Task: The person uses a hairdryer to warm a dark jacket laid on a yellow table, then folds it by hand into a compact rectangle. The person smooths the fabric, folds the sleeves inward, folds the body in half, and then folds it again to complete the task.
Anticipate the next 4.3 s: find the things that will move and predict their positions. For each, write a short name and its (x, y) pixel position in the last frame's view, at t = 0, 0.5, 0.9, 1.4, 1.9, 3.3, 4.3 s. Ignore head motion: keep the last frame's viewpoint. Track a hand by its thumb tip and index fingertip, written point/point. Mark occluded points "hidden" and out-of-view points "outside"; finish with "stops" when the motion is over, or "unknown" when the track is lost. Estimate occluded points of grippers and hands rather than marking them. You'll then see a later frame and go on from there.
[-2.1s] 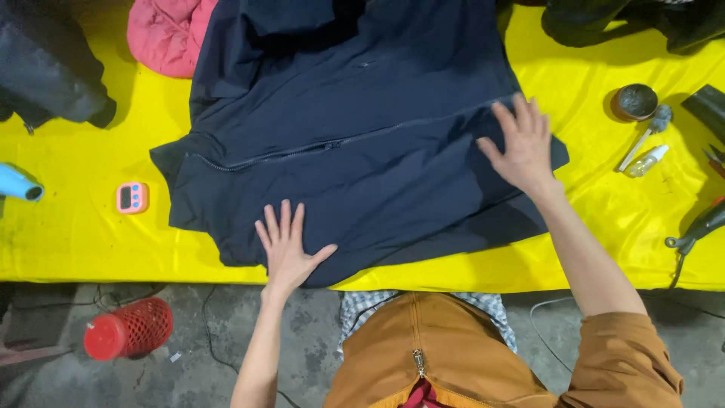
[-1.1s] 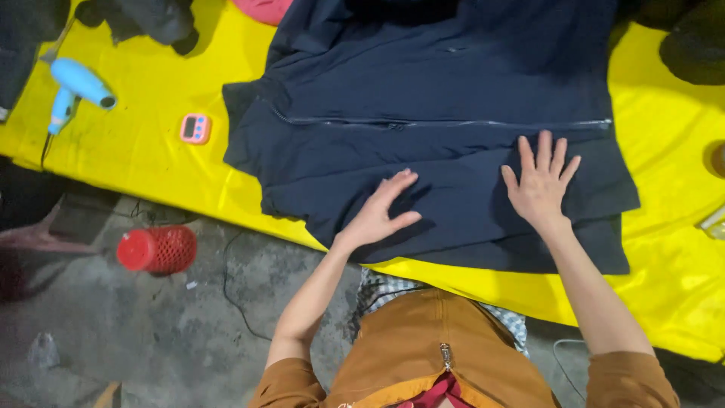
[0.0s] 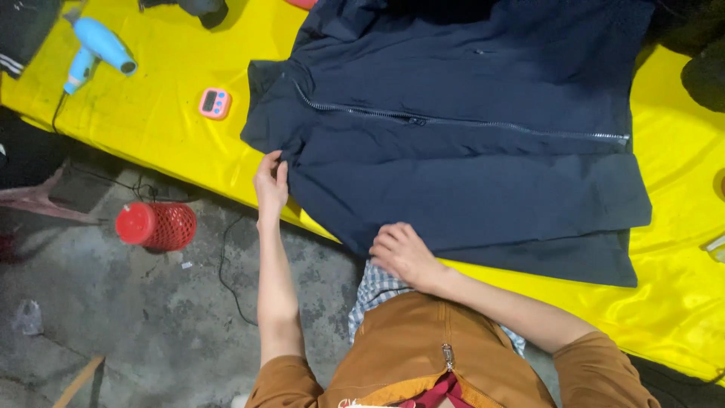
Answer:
dark navy zip-up jacket: (453, 130) (457, 127) (462, 127) (461, 125) (458, 129) (440, 138) (455, 149)
left hand: (282, 162)/(281, 153) (403, 206)/(389, 170) (394, 171)/(390, 144) outside outside outside (356, 45)/(377, 16)
right hand: (368, 261)/(372, 252) (425, 204)/(432, 170) (465, 167)/(470, 139) (497, 138)/(516, 107) (501, 138)/(519, 107) outside/(495, 1) (576, 95)/(566, 73)

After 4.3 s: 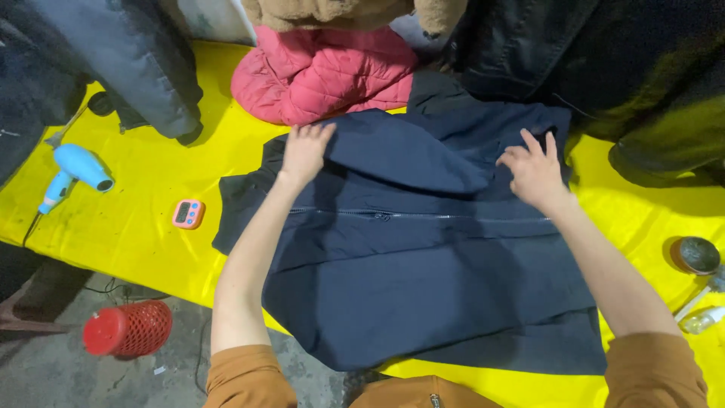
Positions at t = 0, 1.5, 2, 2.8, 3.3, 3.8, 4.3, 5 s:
dark navy zip-up jacket: (419, 232) (412, 232) (406, 233) (414, 220) (414, 219) (425, 221) (416, 217) (414, 217)
left hand: (316, 150)/(332, 126) (279, 162)/(278, 155) (342, 152)/(333, 131) (304, 116)/(299, 118) (382, 94)/(379, 95) (360, 77)/(359, 80) (370, 86)/(356, 73) (321, 121)/(310, 116)
right hand: (516, 179)/(504, 162) (482, 253)/(481, 242) (501, 191)/(514, 184) (522, 122)/(532, 120) (517, 126)/(524, 120) (531, 125)/(540, 121) (520, 112)/(526, 96) (507, 130)/(513, 95)

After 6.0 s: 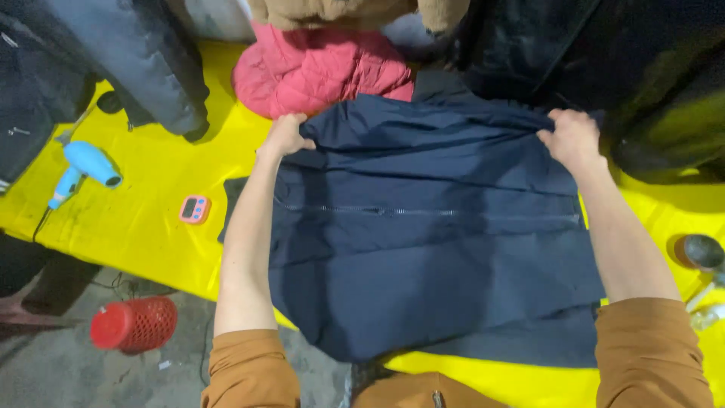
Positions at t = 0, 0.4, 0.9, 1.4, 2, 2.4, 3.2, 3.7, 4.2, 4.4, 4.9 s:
dark navy zip-up jacket: (425, 227) (432, 258) (434, 276) (433, 279) (433, 283) (433, 283) (438, 282) (438, 296) (425, 282) (423, 280) (433, 279)
left hand: (315, 148)/(304, 130) (275, 199)/(283, 189) (293, 297)/(297, 303) (363, 342)/(352, 339) (341, 304)/(355, 298) (338, 285)/(340, 288) (368, 368)/(366, 371) (348, 265)/(348, 248) (285, 243)/(268, 223) (287, 235)/(265, 217) (393, 375)/(402, 311)
right hand: (538, 134)/(552, 125) (584, 208)/(586, 190) (582, 310)/(573, 292) (591, 296)/(579, 273) (605, 274)/(587, 247) (603, 250)/(586, 233) (594, 305)/(595, 291) (530, 265)/(534, 232) (527, 237)/(535, 210) (526, 232)/(535, 207) (535, 291)/(538, 246)

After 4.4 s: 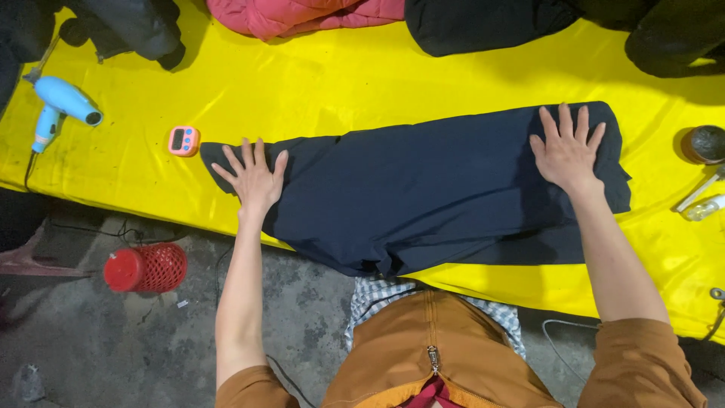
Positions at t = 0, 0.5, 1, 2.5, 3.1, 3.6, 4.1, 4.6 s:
dark navy zip-up jacket: (425, 190) (435, 188) (437, 187) (427, 202) (443, 179) (454, 156) (466, 153) (466, 153)
left hand: (283, 152)/(258, 138) (399, 280)/(404, 219) (379, 220)/(393, 221) (292, 135)/(283, 143) (290, 99)/(272, 109) (311, 70)/(297, 74) (399, 132)/(382, 97) (409, 222)/(422, 165)
right hand: (531, 134)/(541, 107) (538, 188)/(543, 144) (573, 221)/(565, 164) (542, 116)/(554, 129) (590, 93)/(602, 115) (596, 87)/(608, 92) (538, 98)/(555, 67) (501, 225)/(503, 174)

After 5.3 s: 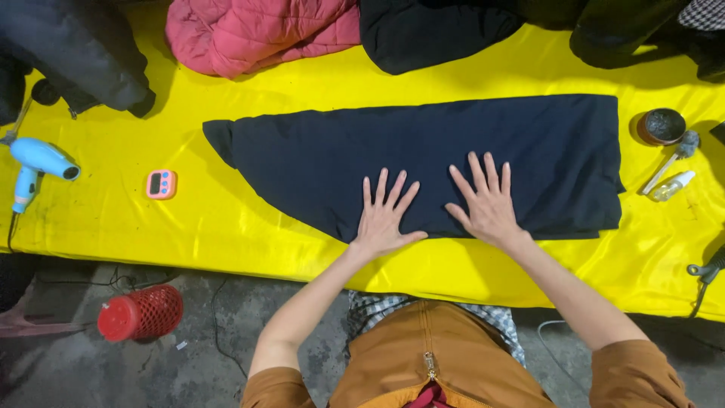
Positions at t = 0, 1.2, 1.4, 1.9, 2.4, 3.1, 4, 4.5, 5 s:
left hand: (426, 237)/(419, 183) (409, 138)/(388, 106) (397, 130)/(375, 99) (281, 117)/(251, 110) (226, 152)/(198, 148) (441, 151)/(422, 108) (515, 215)/(544, 199) (531, 254)/(545, 216) (504, 226)/(500, 167)
right hand: (444, 205)/(448, 167) (508, 114)/(532, 90) (506, 115)/(529, 88) (414, 127)/(429, 98) (503, 113)/(529, 91) (590, 144)/(613, 137) (590, 196)/(604, 198) (594, 208)/(616, 193) (589, 149)/(606, 164)

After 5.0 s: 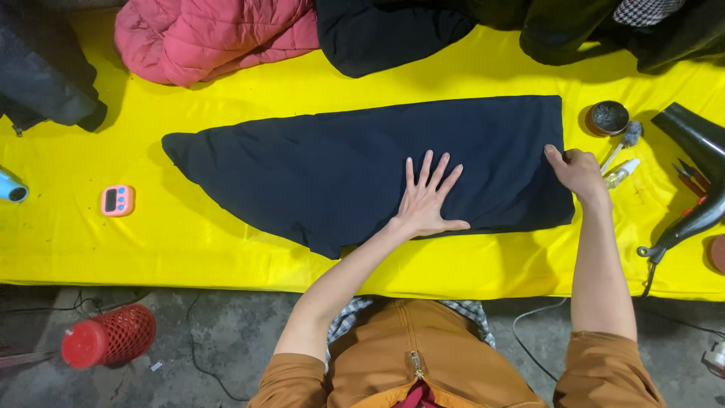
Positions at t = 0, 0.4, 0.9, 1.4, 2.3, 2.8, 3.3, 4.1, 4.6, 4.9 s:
dark navy zip-up jacket: (385, 170) (385, 173) (403, 171) (457, 178) (360, 166) (350, 172) (339, 181) (332, 179) stops
left hand: (470, 223)/(463, 165) (468, 223)/(461, 165) (400, 154)/(382, 123) (449, 172)/(435, 140) (265, 152)/(243, 140) (256, 152)/(250, 152) (263, 153)/(214, 125) (287, 124)/(272, 106) (274, 125)/(238, 116) (267, 130)/(243, 133)
right hand: (544, 145)/(561, 158) (534, 150)/(563, 157) (554, 135)/(567, 135) unknown

